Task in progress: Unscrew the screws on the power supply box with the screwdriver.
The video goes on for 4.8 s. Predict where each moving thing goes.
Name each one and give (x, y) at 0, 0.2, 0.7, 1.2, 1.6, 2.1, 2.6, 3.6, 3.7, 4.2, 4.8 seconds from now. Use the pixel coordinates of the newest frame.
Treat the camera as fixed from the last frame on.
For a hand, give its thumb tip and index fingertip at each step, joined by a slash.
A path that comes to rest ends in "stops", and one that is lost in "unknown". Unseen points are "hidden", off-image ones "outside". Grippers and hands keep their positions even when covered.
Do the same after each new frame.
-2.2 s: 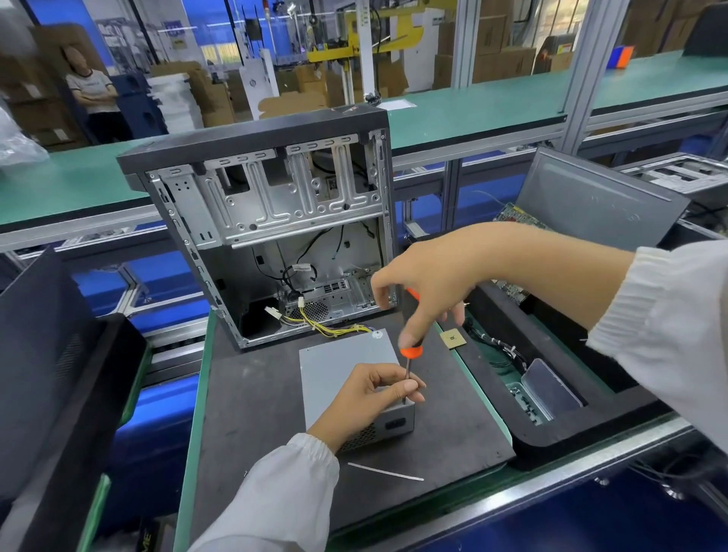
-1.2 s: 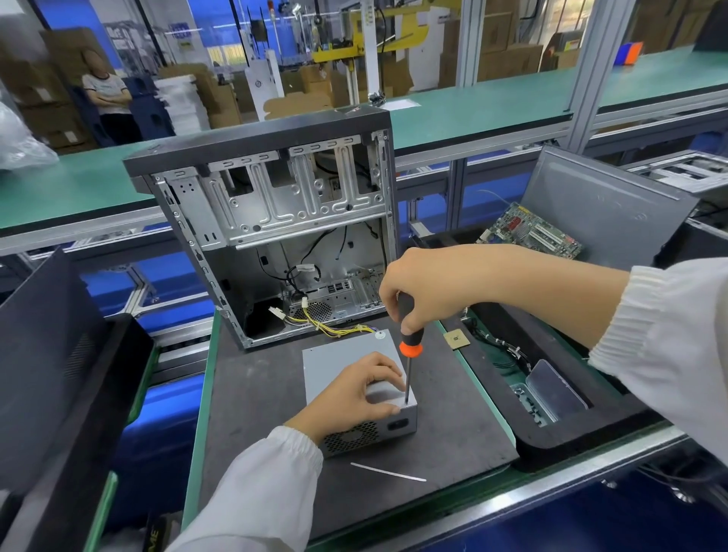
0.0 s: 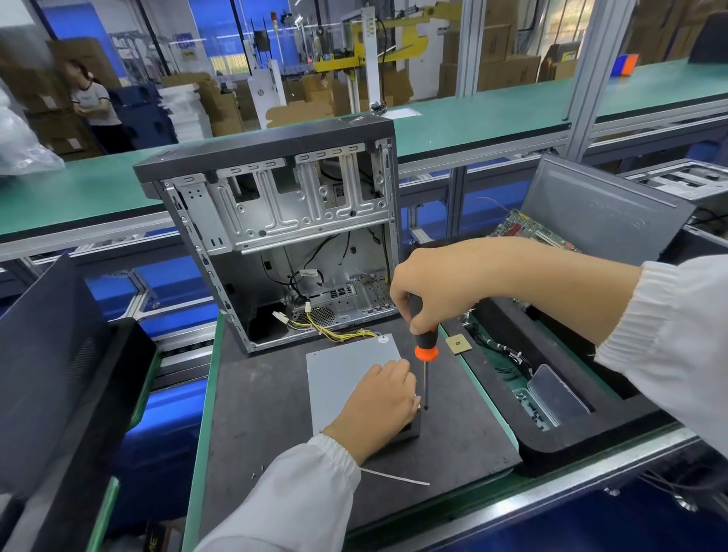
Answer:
orange and black screwdriver: (427, 353) (424, 356) (428, 359) (429, 359) (423, 364) (390, 390) (381, 421) (452, 471) (452, 473) (444, 431) (458, 398)
left hand: (419, 400)/(404, 395) (415, 404)/(399, 407) (413, 388)/(402, 402) (419, 395)/(402, 393) (391, 378)/(381, 389) (273, 442)/(270, 443) (261, 466)/(269, 458) (331, 439)/(326, 399) (330, 439)/(325, 402) (301, 388)/(289, 434) (341, 413)/(316, 351)
right hand: (406, 330)/(411, 321) (405, 332)/(411, 325) (405, 333)/(411, 324) (407, 334)/(413, 326) (403, 339)/(411, 328) (355, 371)/(356, 347) (348, 401)/(352, 375) (396, 432)/(404, 409) (390, 431)/(405, 412) (374, 376)/(410, 374) (375, 354)/(413, 348)

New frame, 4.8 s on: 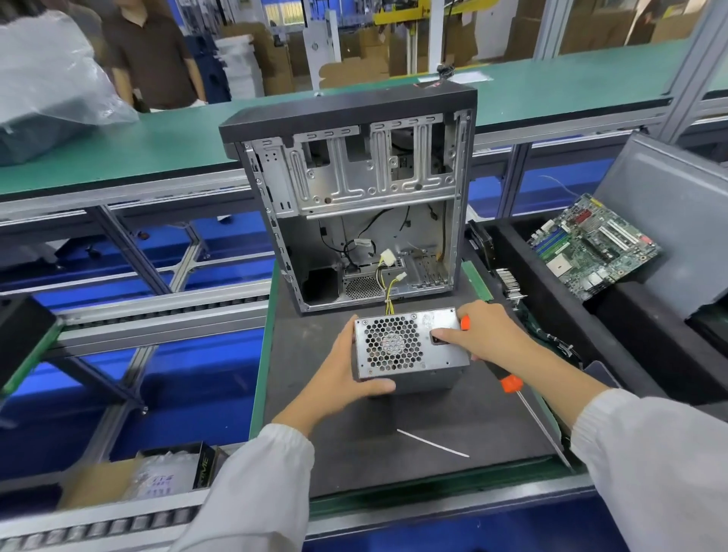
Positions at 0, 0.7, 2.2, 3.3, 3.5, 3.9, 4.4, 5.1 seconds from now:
orange and black screwdriver: (512, 384) (462, 272) (434, 274) (426, 273) (424, 268) (433, 268) (432, 271) (437, 278)
left hand: (395, 381)/(374, 321) (397, 376)/(383, 295) (429, 365)/(412, 301) (429, 364)/(411, 300) (440, 364)/(417, 299) (445, 361)/(423, 291) (426, 317)/(432, 316) (411, 300)/(427, 297)
right hand: (430, 331)/(470, 330) (446, 218)/(448, 201) (419, 216)/(421, 205) (400, 219)/(428, 221) (381, 216)/(443, 218) (424, 232)/(433, 226) (389, 223)/(445, 215) (446, 259)/(419, 253)

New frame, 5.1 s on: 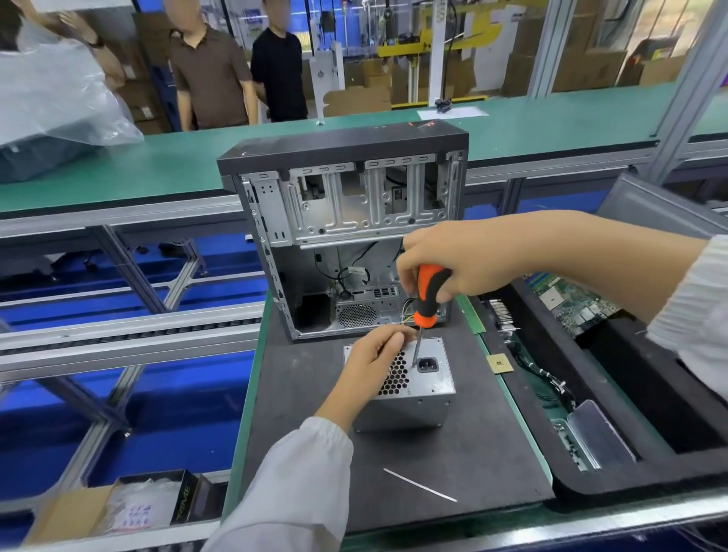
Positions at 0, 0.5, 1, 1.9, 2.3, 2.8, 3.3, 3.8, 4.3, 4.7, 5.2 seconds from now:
left hand: (401, 335)/(416, 333) (415, 349)/(428, 351) (403, 338)/(426, 344) (420, 347)/(432, 342) (418, 340)/(434, 344) stops
right hand: (434, 300)/(407, 294) (378, 260)/(436, 258) (414, 267)/(451, 265) (377, 287)/(419, 270) (376, 287)/(440, 270) (379, 284)/(435, 270) (378, 279)/(439, 270) (377, 274)/(429, 263) (387, 269)/(445, 266) (384, 301)/(427, 272) (382, 283)/(437, 262)

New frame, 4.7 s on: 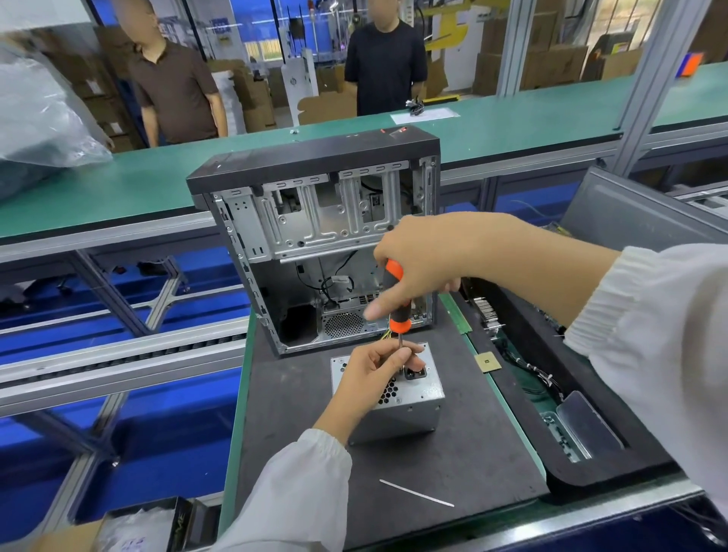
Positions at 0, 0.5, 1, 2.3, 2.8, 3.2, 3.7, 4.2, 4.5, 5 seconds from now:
orange and black screwdriver: (399, 324) (400, 323) (399, 321) (403, 325) (406, 319) (407, 311) (410, 299) (437, 312) stops
left hand: (403, 346)/(420, 349) (405, 346)/(419, 347) (405, 347)/(420, 346) (407, 350)/(423, 349) (405, 350)/(414, 341) (404, 378)/(407, 359) (404, 361)/(403, 368) (408, 346)/(420, 353) (416, 371)/(429, 366) (423, 376)/(429, 363)
right hand: (364, 315)/(406, 281) (362, 296)/(415, 270) (362, 285)/(413, 271) (367, 284)/(409, 273) (386, 290)/(391, 281) (396, 281)/(388, 267) (402, 268)/(399, 252) (429, 279)/(423, 265) (428, 283)/(421, 270) (427, 285)/(423, 273)

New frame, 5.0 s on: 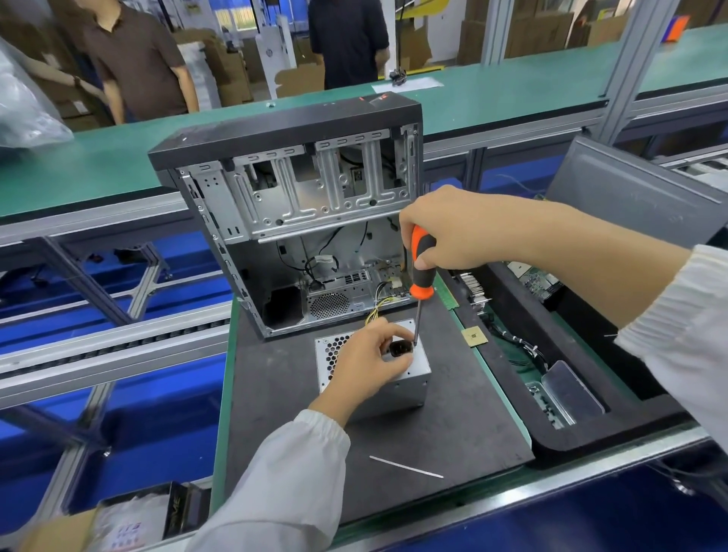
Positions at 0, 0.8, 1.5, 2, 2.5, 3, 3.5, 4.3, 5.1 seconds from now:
left hand: (410, 352)/(416, 340) (411, 352)/(418, 338) (410, 352)/(421, 338) (422, 322)/(432, 323) (420, 319)/(433, 319) (421, 320)/(432, 330) (422, 319)/(437, 328) (425, 316)/(432, 336) (424, 315)/(426, 335)
right hand: (411, 259)/(407, 246) (411, 256)/(409, 244) (412, 262)/(408, 244) (413, 280)/(406, 260) (391, 245)/(433, 244) (417, 289)/(391, 278) (426, 286)/(402, 276) (384, 250)/(439, 243) (385, 272)/(410, 240)

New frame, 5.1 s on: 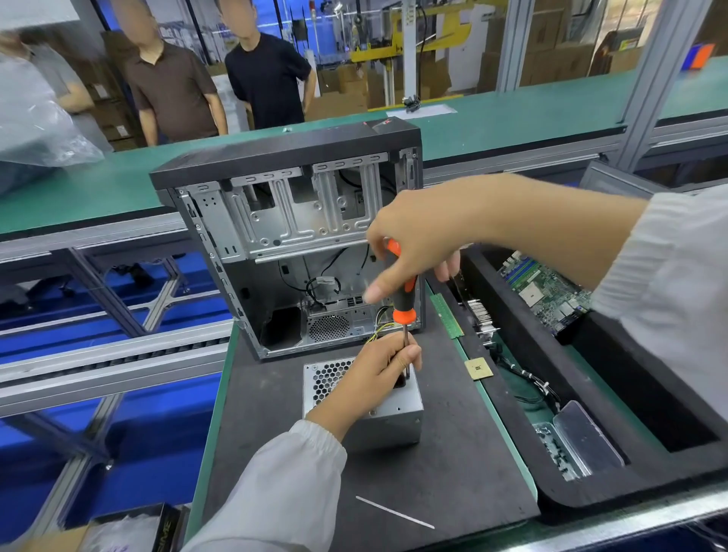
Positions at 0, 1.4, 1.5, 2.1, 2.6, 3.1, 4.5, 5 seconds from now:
left hand: (416, 345)/(418, 367) (417, 342)/(418, 364) (418, 342)/(420, 364) (422, 344)/(418, 367) (421, 343)/(416, 364) (419, 347)/(415, 362) (412, 381)/(411, 370) (411, 381)/(412, 373)
right hand: (367, 299)/(399, 265) (360, 281)/(433, 263) (368, 269)/(424, 261) (391, 305)/(393, 276) (377, 297)/(401, 267) (382, 292)/(418, 271) (389, 284)/(413, 268) (389, 286)/(410, 270)

